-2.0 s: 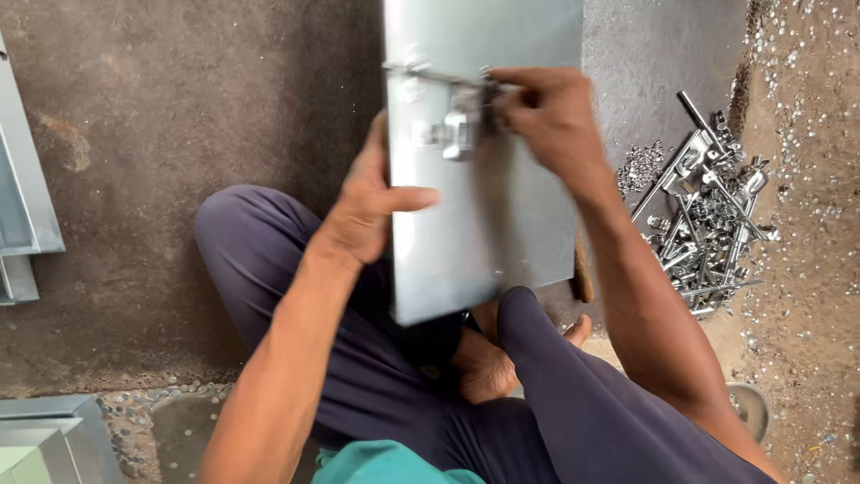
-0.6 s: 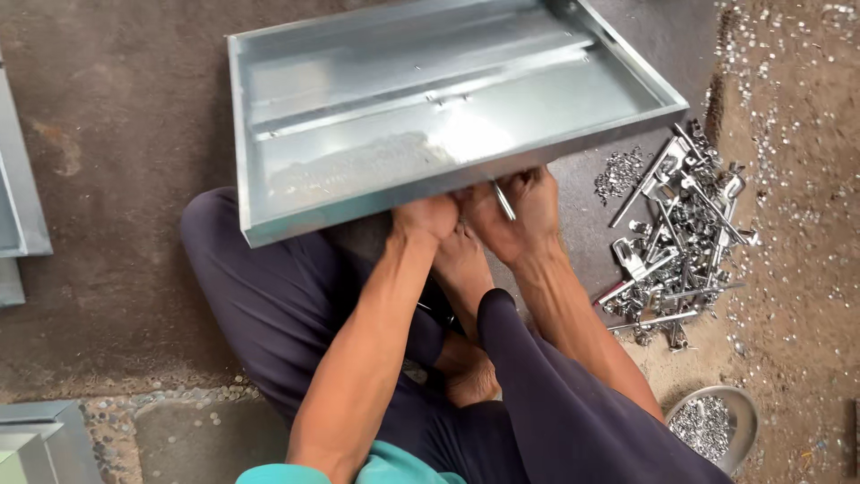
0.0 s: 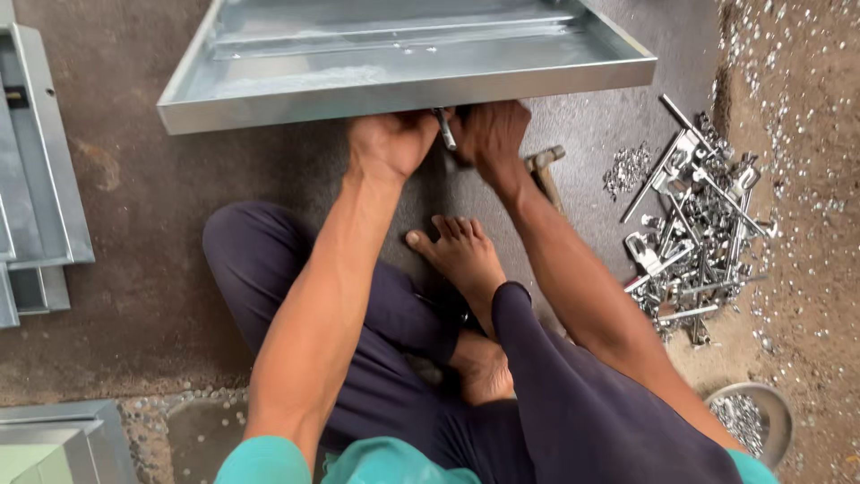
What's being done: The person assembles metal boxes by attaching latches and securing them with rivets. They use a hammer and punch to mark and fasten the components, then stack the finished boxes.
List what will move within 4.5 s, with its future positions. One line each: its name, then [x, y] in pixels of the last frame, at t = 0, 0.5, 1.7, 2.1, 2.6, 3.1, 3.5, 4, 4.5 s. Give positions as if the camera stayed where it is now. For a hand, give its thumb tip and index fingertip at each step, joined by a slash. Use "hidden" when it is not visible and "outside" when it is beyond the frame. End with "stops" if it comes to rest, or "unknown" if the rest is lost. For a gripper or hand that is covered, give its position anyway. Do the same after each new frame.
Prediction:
metal box lid with latch fitted: [410, 54] [406, 120] [418, 136] [425, 118] [454, 103] [461, 110] [472, 104] stops
wooden-handled hammer: [550, 188] [559, 212] [502, 170] [498, 172] [569, 108] [568, 119] [513, 157] [703, 217] [518, 175]
left hand: [379, 79]/[407, 63] [426, 187]/[432, 174] [445, 184]/[437, 178] [437, 180]/[437, 176] [441, 187]/[460, 180] [467, 236]/[468, 208] [447, 187]/[500, 148] [453, 187]/[500, 149] [454, 195]/[502, 152]
right hand: [447, 117]/[467, 121] [577, 254]/[593, 252] [518, 221]/[518, 227] [542, 237]/[539, 259] [563, 216]/[592, 209] [571, 203]/[595, 198] [555, 226]/[547, 241] [594, 229]/[580, 231] [465, 219]/[476, 212]

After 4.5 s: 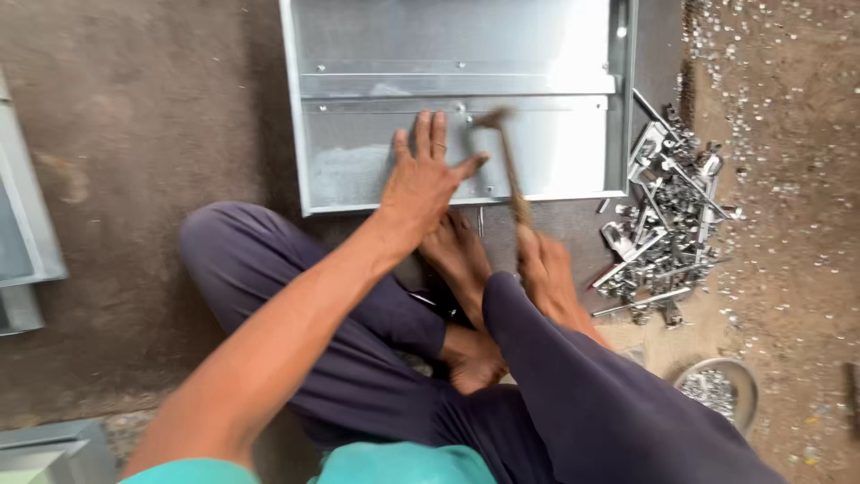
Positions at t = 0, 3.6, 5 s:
metal box lid with latch fitted: [461, 89] outside hidden
wooden-handled hammer: [512, 175] hidden [546, 229]
left hand: [433, 194]/[482, 150] outside [382, 215]/[416, 147]
right hand: [445, 218]/[456, 211] outside [395, 207]/[400, 192]

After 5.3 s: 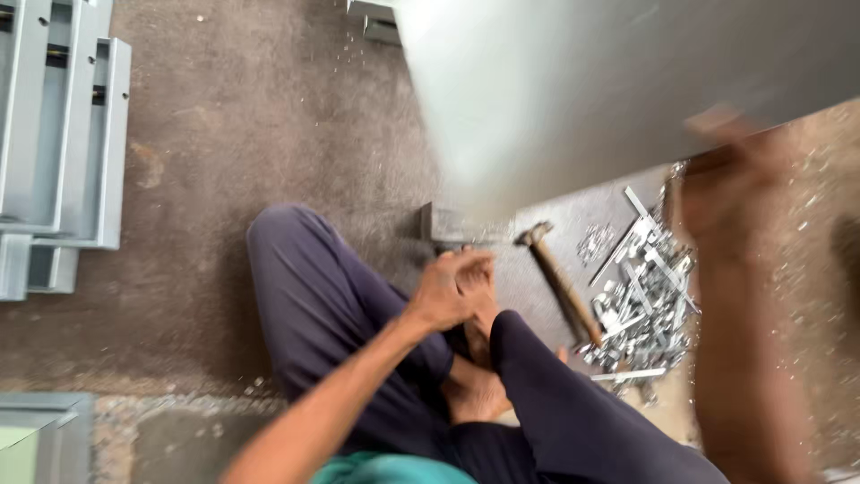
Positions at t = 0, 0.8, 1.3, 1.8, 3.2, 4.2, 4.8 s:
plain sheet metal lid: [591, 81] [474, 154] [475, 161] stops
wooden-handled hammer: [562, 282] [562, 282] [562, 282] [562, 282] [562, 282] [625, 359] [584, 377]
small latch staple plate: hidden hidden hidden hidden hidden [593, 287] [609, 300]
left hand: [477, 282]/[478, 232] [419, 232]/[415, 229] [639, 285]/[626, 269] [604, 281]/[600, 268] [603, 285]/[601, 268] [597, 288]/[598, 279] [629, 308]/[622, 304]
right hand: [524, 179]/[526, 179] [606, 253]/[605, 251] [638, 289]/[640, 273] [711, 266]/[710, 270] [705, 255]/[711, 252] [649, 379]/[650, 371] [635, 388]/[639, 384]

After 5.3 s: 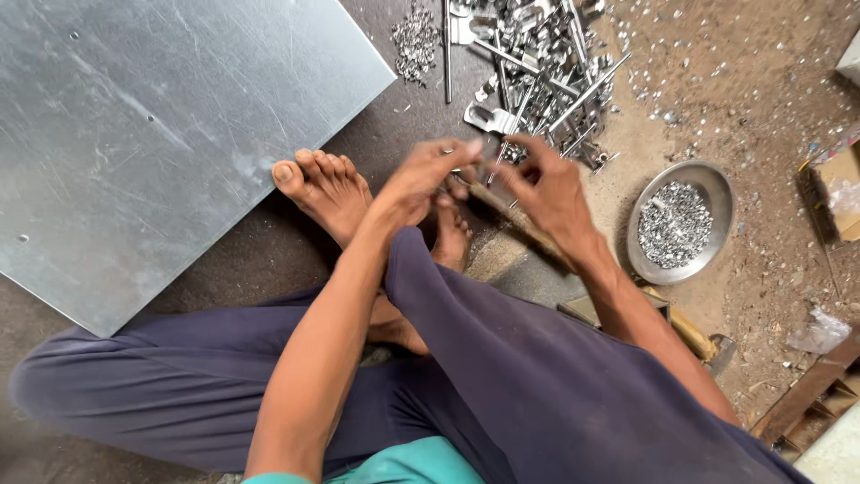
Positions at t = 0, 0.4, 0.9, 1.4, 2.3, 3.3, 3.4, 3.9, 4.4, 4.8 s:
plain sheet metal lid: [161, 134] [161, 134] [135, 139] outside stops
latch bolt with hasp: hidden [539, 177] [397, 68] [264, 100] [268, 222] [168, 111] [193, 125] [213, 158] stops
small bolt guide bracket: hidden [203, 188] [136, 183] [136, 183] [263, 249] [146, 132] [169, 146] [212, 183] stops
small bolt guide bracket: hidden [205, 171] [160, 152] [160, 152] [162, 131] [147, 71] [161, 86] [133, 148] [133, 148] [147, 143]
small latch staple plate: [330, 144] [193, 152] [123, 128] [123, 128] hidden [212, 156] [227, 168] [240, 142] [234, 153] hidden
left hand: [466, 145]/[463, 157] [197, 180]/[138, 134] outside [120, 208]/[81, 187] [127, 139]/[143, 133] [173, 179]/[171, 160] [170, 196]/[170, 181] [191, 204]/[178, 194] [192, 205]/[180, 198] [161, 143]/[130, 135]
right hand: [509, 165]/[523, 142] [544, 176]/[555, 160] [416, 76]/[419, 107] [258, 148]/[263, 135] [274, 205]/[285, 218] [187, 133]/[173, 127] [205, 141]/[193, 131] [223, 167]/[195, 145] [237, 149]/[192, 147] [238, 152]/[187, 149]

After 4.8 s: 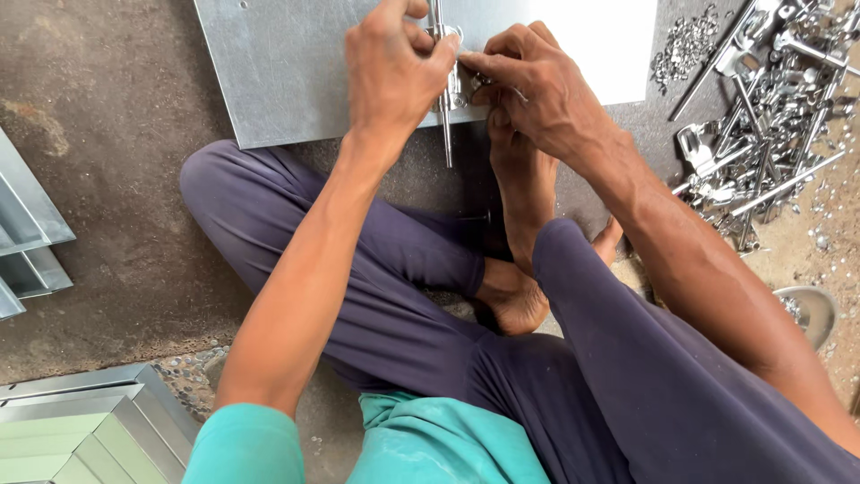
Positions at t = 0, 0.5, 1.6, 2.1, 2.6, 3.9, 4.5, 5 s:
small bolt guide bracket: [443, 34] [438, 1] [429, 13] hidden hidden hidden hidden hidden
pink marker pen: hidden hidden [680, 130] [457, 97] [448, 95] hidden hidden [492, 76]
left hand: [445, 38]/[425, 15] [430, 4]/[394, 31] [443, 87]/[406, 13] [444, 75]/[400, 71] [445, 72]/[412, 67] [445, 76]/[410, 49] [445, 77]/[407, 42] [442, 67]/[401, 27]
right hand: [500, 85]/[465, 57] [502, 93]/[483, 54] [671, 137]/[677, 125] [462, 101]/[463, 78] [453, 99]/[454, 81] outside/[454, 6] unknown

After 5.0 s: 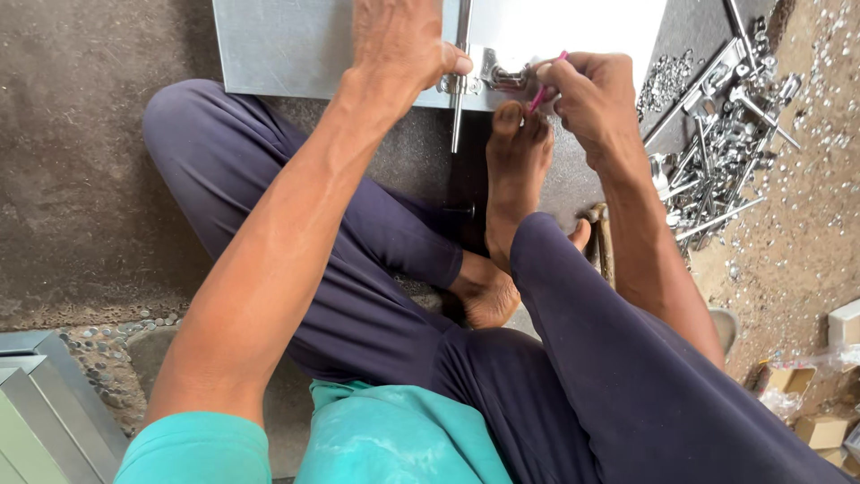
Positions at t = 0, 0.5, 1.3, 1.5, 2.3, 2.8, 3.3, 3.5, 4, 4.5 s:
plain sheet metal lid: [446, 38] [446, 38] [446, 38] [446, 38] [446, 38] [446, 38] [485, 9] [507, 9] [508, 35] [500, 37]
latch bolt with hasp: [470, 65] [455, 59] [464, 72] [458, 73] [439, 77] outside outside stops
small bolt guide bracket: [458, 85] [458, 85] hidden hidden hidden [221, 7] [246, 15] stops
small latch staple plate: [508, 78] [508, 78] [508, 78] [508, 78] [508, 78] [639, 139] [688, 135] stops
pink marker pen: [546, 83] [596, 37] [546, 87] [560, 73] [637, 115] [685, 141] stops
left hand: [470, 63]/[437, 13] [466, 39]/[454, 19] [509, 84]/[507, 55] [506, 86]/[507, 61] [424, 15]/outside [230, 22]/[232, 21] outside outside/[435, 6] [412, 66]/[430, 78] [428, 119]/[431, 115]
right hand: [554, 73]/[540, 78] [560, 52]/[563, 35] [527, 88]/[534, 74] [537, 77]/[545, 66] [564, 148]/[579, 146] [617, 141]/[622, 145] [688, 68]/[665, 94] [693, 64]/[680, 84] [655, 113]/[648, 118] [643, 120]/[628, 126]

